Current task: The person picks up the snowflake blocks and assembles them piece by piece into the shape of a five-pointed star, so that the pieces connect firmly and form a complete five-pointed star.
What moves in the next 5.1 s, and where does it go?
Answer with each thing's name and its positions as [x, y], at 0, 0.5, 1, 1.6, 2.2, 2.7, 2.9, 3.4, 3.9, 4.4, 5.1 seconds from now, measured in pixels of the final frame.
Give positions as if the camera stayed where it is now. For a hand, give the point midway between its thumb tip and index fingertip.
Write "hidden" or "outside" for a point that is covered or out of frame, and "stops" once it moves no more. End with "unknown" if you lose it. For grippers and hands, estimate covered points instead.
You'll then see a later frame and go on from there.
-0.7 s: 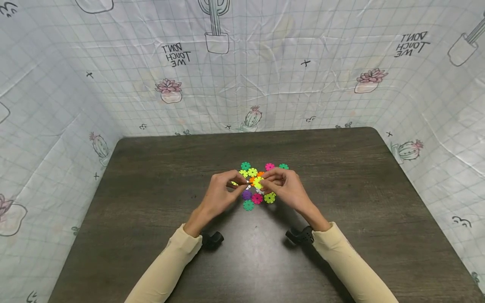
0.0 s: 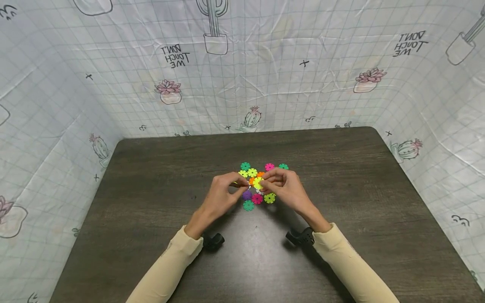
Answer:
brown snowflake block: [249, 185] [251, 187] [248, 185] [244, 183] [239, 181] [241, 181] [240, 180] [243, 180] [245, 181] [249, 183] hidden
neon yellow snowflake block: [258, 183] [259, 184] [259, 185] [251, 181] [245, 180] [247, 180] [246, 180] [249, 180] [252, 181] [254, 184] [256, 186]
neon yellow snowflake block: [276, 191] [276, 191] [276, 191] [276, 191] [276, 191] [277, 191] [278, 189] [273, 182] [264, 179] [258, 180] [257, 182]
left hand: [257, 187] [259, 187] [260, 189] [253, 184] [246, 180] [248, 182] [248, 181] [250, 182] [252, 183] [255, 185] [258, 187]
right hand: [269, 181] [270, 183] [269, 184] [283, 180] [283, 190] [286, 191] [287, 188] [282, 179] [274, 177] [269, 178] [267, 181]

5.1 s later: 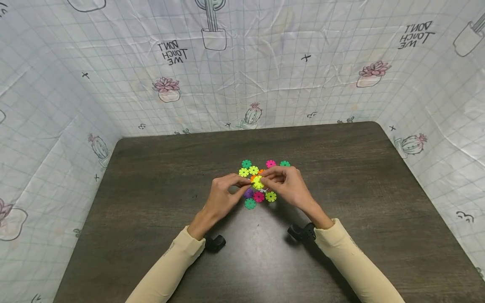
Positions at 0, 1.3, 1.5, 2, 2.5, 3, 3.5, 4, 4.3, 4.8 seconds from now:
brown snowflake block: hidden hidden hidden hidden [236, 189] [229, 198] stops
neon yellow snowflake block: [258, 185] [260, 190] [260, 190] [259, 189] [242, 191] [236, 199] stops
neon yellow snowflake block: [258, 181] [260, 187] [260, 185] [258, 185] [241, 186] [236, 193] stops
left hand: [259, 186] [263, 191] [263, 191] [260, 188] [244, 188] [238, 191] [237, 194] [236, 185] [242, 179] [248, 180]
right hand: [269, 180] [270, 185] [270, 185] [270, 183] [279, 184] [277, 195] stops

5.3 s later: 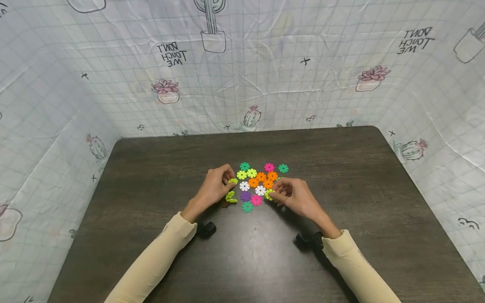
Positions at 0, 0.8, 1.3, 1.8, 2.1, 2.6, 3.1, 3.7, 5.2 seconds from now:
neon yellow snowflake block: [270, 194] [266, 191] [261, 187] [257, 186] [257, 187] [255, 188] [255, 189] [252, 187] [247, 187]
neon yellow snowflake block: [233, 181] [237, 180] [242, 183] [245, 187] [246, 187] [247, 190] [249, 191] [244, 188] [240, 185]
left hand: [244, 182] [246, 178] [250, 184] [254, 188] [255, 189] [256, 190] [257, 191] [253, 189] [249, 186]
right hand: [278, 194] [276, 191] [271, 186] [268, 185] [268, 186] [267, 186] [266, 187] [283, 179] [282, 179]

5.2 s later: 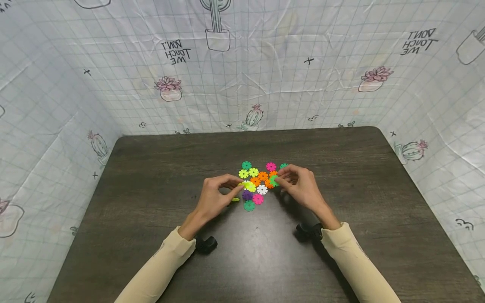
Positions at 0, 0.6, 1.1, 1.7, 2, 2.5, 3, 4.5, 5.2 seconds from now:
neon yellow snowflake block: [251, 186] [252, 186] [254, 188] [255, 190] hidden hidden hidden [230, 188] [229, 189]
neon yellow snowflake block: [243, 184] [245, 186] [249, 188] [251, 188] [250, 190] [249, 190] [251, 189] [224, 185] [223, 189]
light green snowflake block: [274, 180] [261, 184] [258, 186] [258, 187] [257, 190] [255, 190] [256, 190] [230, 182] [228, 184]
left hand: [252, 185] [254, 187] [257, 189] [258, 189] [258, 190] [257, 191] [258, 190] [232, 182] [235, 183]
right hand: [284, 178] [271, 181] [268, 183] [269, 185] [268, 186] [266, 187] [266, 187] [271, 189] [273, 191]

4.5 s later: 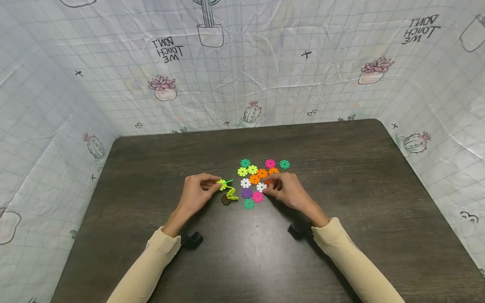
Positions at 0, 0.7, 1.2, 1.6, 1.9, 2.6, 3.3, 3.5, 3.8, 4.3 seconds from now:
dark green snowflake block: [249, 204] [249, 204] [249, 204] [249, 205] [248, 205] [248, 205] [246, 192] [246, 188] stops
left hand: [231, 181] [233, 182] [256, 200] [260, 206] [260, 206] [260, 206] [255, 192] [254, 189] stops

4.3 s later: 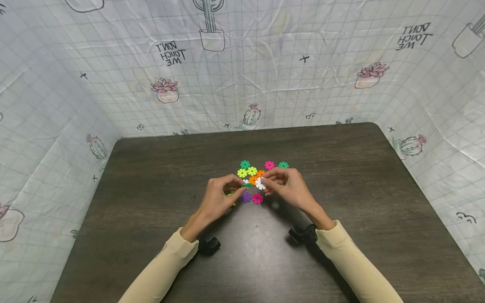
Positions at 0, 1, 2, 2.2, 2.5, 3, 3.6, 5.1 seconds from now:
white snowflake block: [261, 183] [258, 186] [258, 191] [257, 190] [254, 185] [247, 182] [247, 181] [255, 188]
pink snowflake block: [257, 199] [257, 199] [257, 199] [257, 199] [257, 199] [257, 198] [261, 182] [255, 183]
right hand: [270, 181] [267, 183] [266, 189] [266, 187] [267, 181] [263, 198] [271, 180] [267, 182]

